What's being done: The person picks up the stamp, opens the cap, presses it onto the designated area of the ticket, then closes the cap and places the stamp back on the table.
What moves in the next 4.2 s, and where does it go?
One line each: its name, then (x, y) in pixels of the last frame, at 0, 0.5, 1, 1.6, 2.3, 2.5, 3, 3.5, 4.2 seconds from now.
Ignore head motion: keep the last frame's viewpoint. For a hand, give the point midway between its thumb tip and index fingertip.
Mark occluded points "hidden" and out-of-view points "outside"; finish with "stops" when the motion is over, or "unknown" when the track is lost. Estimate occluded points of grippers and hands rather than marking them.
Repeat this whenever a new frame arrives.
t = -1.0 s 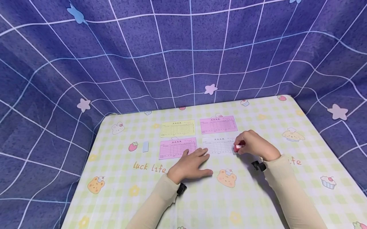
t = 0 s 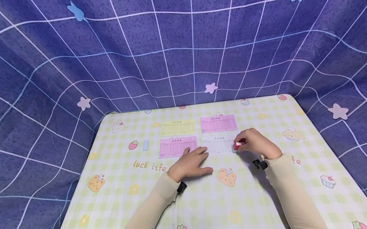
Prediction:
red stamp with gray base: (237, 146) (236, 142) (236, 138) (239, 137) (241, 136) stops
left hand: (207, 161) (207, 161) (207, 161) (207, 161) (207, 154) (208, 145) (209, 136) unknown
right hand: (233, 148) (232, 141) (232, 138) (235, 135) stops

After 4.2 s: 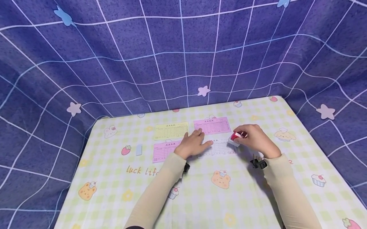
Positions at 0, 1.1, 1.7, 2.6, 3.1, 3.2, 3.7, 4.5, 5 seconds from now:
red stamp with gray base: (235, 138) (236, 130) (226, 125) stops
right hand: (231, 136) (230, 127) (222, 122) (222, 125) (221, 126) stops

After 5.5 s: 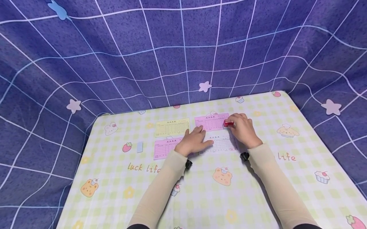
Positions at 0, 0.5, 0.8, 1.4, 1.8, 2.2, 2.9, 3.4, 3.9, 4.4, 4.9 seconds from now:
left hand: (205, 136) (205, 138) (204, 141) (204, 141) (204, 144) (204, 144) (205, 142) (198, 133) (174, 133) (168, 135) (168, 135)

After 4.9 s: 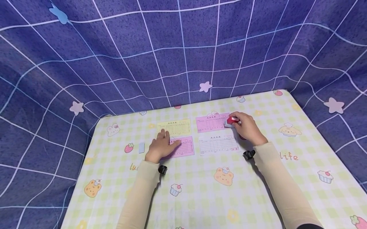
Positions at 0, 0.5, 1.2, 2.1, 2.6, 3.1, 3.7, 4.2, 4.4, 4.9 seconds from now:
red stamp with gray base: (231, 122) (230, 122) (227, 120) (195, 123) (186, 127) (186, 128) stops
right hand: (228, 119) (228, 119) (224, 118) (190, 122) (182, 125) (180, 126) (178, 127) (178, 127) (178, 127) (181, 129)

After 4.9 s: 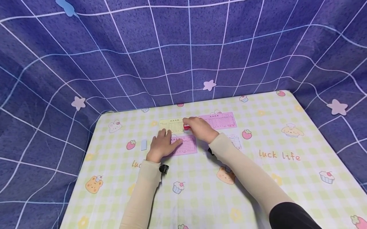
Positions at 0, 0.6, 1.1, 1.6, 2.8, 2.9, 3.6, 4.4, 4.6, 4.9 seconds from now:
left hand: (172, 135) (171, 137) (171, 137) (172, 139) (171, 140) (171, 140) (170, 141) (166, 150) (167, 154) (168, 159)

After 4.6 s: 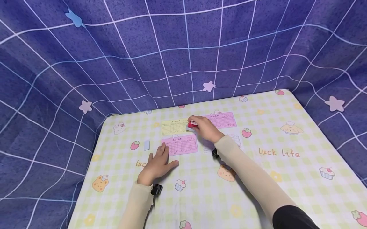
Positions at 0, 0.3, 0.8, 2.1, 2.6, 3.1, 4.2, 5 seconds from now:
red stamp with gray base: (192, 126) (191, 126) (191, 126) (191, 141) (192, 146) stops
right hand: (186, 125) (185, 125) (184, 125) (185, 140) (186, 147) (186, 148) (189, 149) (190, 148)

